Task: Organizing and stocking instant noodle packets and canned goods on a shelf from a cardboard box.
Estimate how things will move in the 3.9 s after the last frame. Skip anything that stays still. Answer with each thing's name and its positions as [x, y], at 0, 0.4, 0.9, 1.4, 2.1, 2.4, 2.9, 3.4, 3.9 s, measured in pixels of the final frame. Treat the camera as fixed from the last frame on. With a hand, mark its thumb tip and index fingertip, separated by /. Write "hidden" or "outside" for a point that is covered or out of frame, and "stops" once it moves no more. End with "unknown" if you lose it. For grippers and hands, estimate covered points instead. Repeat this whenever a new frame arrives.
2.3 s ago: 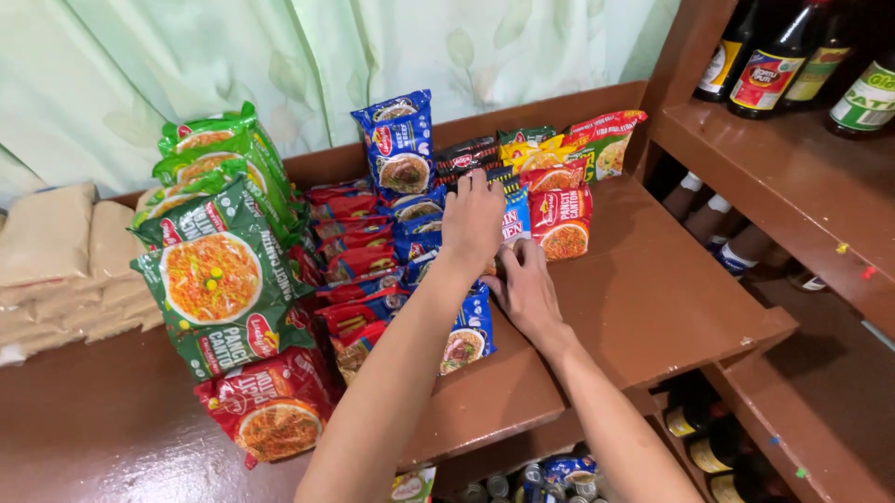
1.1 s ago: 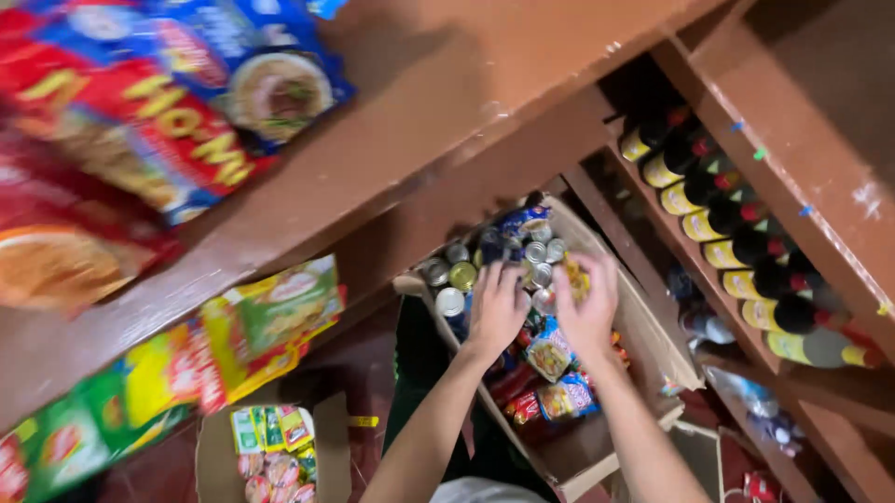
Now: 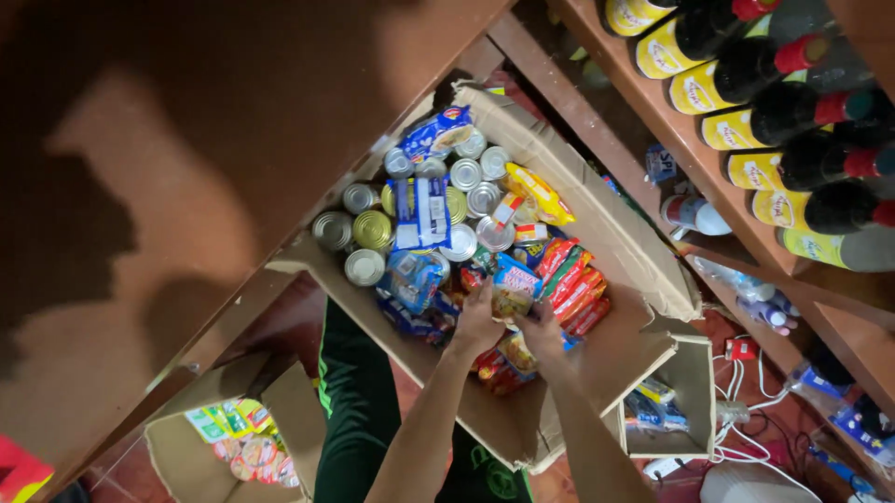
light blue Nissin Ramen packet: [513, 289] [502, 316] [485, 358] [377, 461] hidden hidden hidden hidden hidden
left hand: [504, 315]/[488, 276] [500, 314]/[477, 298] [478, 346]/[461, 335] [378, 447]/[370, 388] unknown
right hand: [517, 314]/[528, 297] [517, 305]/[517, 298] [507, 334]/[514, 320] [440, 394]/[453, 361] unknown

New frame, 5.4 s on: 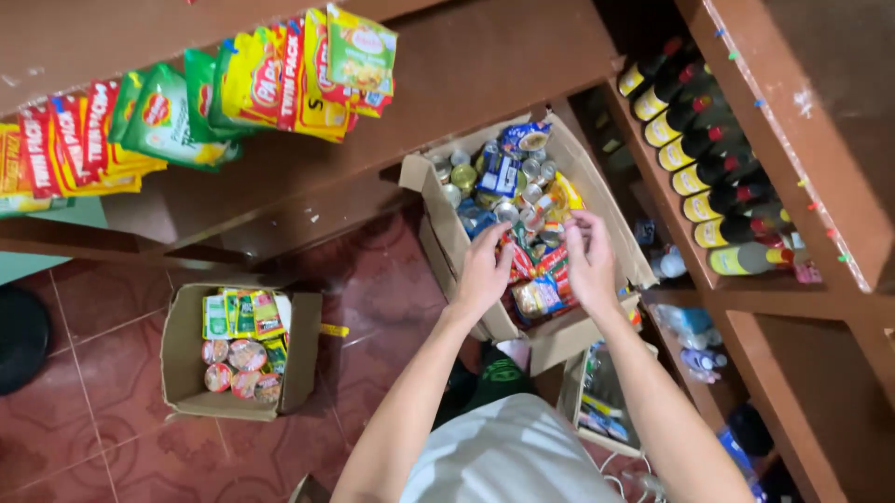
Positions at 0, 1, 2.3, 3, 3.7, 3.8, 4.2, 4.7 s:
light blue Nissin Ramen packet: [541, 295] [575, 261] [591, 257] outside outside outside outside outside
left hand: [509, 247]/[506, 226] [556, 263]/[550, 253] [598, 267]/[586, 256] [555, 46]/[548, 28] outside outside outside outside
right hand: [568, 231]/[571, 216] [598, 257]/[595, 259] [589, 243]/[592, 240] [619, 0]/outside outside outside outside outside

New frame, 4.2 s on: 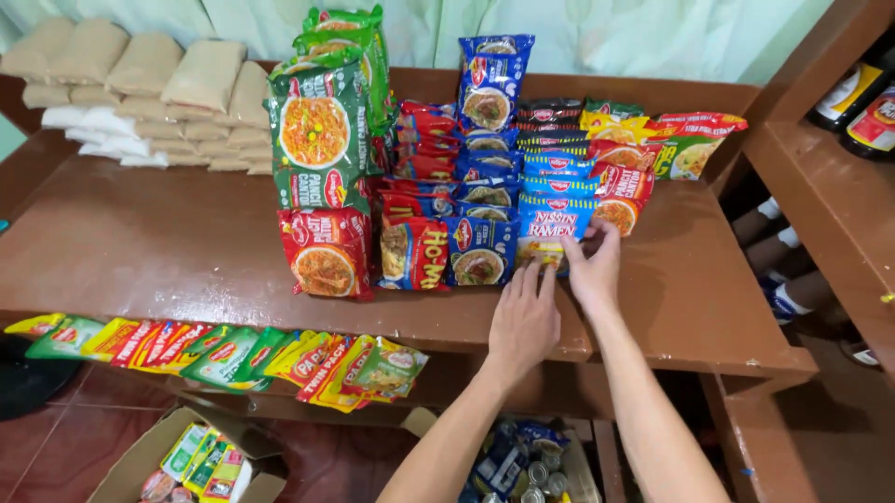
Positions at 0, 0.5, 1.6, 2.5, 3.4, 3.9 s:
light blue Nissin Ramen packet: [552, 232] [555, 227] [534, 229] stops
light blue Nissin Ramen packet: [495, 481] [495, 481] [495, 481] [495, 481] [485, 501] [519, 486]
left hand: [552, 307]/[547, 263] [553, 305]/[545, 260] [580, 414]/[591, 406] outside outside outside/[486, 466]
right hand: [565, 237]/[584, 225] [553, 255]/[572, 220] [625, 423]/[640, 411] outside outside outside

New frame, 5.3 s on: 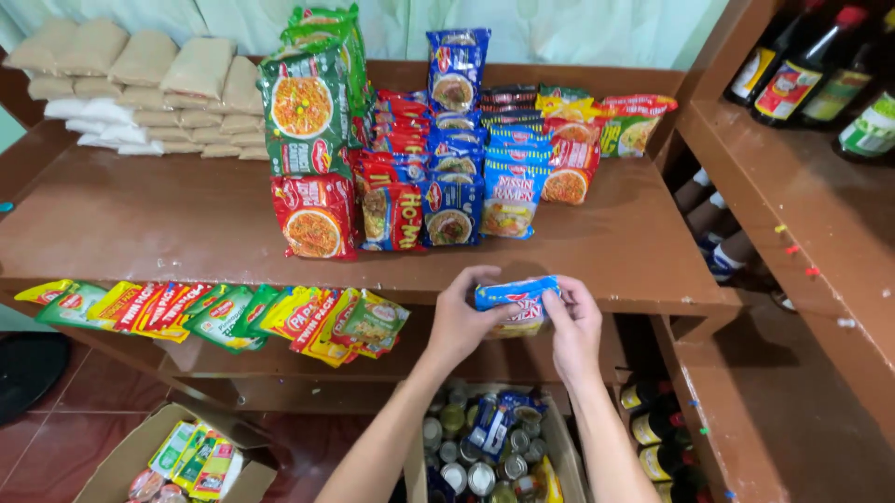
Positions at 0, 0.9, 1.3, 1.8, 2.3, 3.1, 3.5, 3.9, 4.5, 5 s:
light blue Nissin Ramen packet: [516, 305] [517, 277] [527, 224] [521, 193] [522, 195] [514, 209] stops
dark blue Lucky Me noodle packet: [489, 426] [489, 426] [489, 426] [489, 426] [489, 426] [489, 426] [489, 426] [509, 411] [492, 430] [518, 417]
left hand: [516, 308]/[500, 274] [515, 265]/[506, 243] [512, 226]/[486, 196] [507, 234]/[503, 208] [506, 242]/[501, 207] [534, 332]/[534, 329] [519, 419]/[528, 417] [505, 419]/[513, 395] [498, 418]/[496, 396] [519, 378]/[511, 375]
right hand: [544, 292]/[542, 279] [553, 251]/[557, 251] [537, 240]/[547, 220] [533, 204]/[550, 197] [512, 211]/[556, 181] [610, 313]/[638, 303] [575, 403]/[582, 402] [531, 429]/[539, 426] [514, 429]/[523, 415] [551, 389]/[553, 387]

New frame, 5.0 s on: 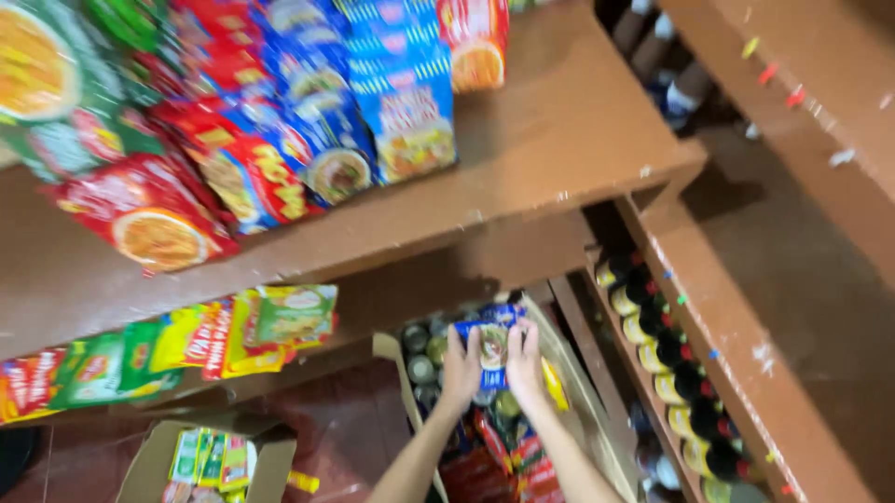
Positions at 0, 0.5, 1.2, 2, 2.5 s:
dark blue Lucky Me noodle packet: [491, 352] [455, 323] [277, 20] outside outside
left hand: [475, 331]/[468, 327] [415, 321]/[404, 304] [207, 57]/[122, 12] outside outside
right hand: [513, 330]/[516, 322] [455, 331]/[466, 307] [298, 61]/[284, 9] outside [309, 3]/outside

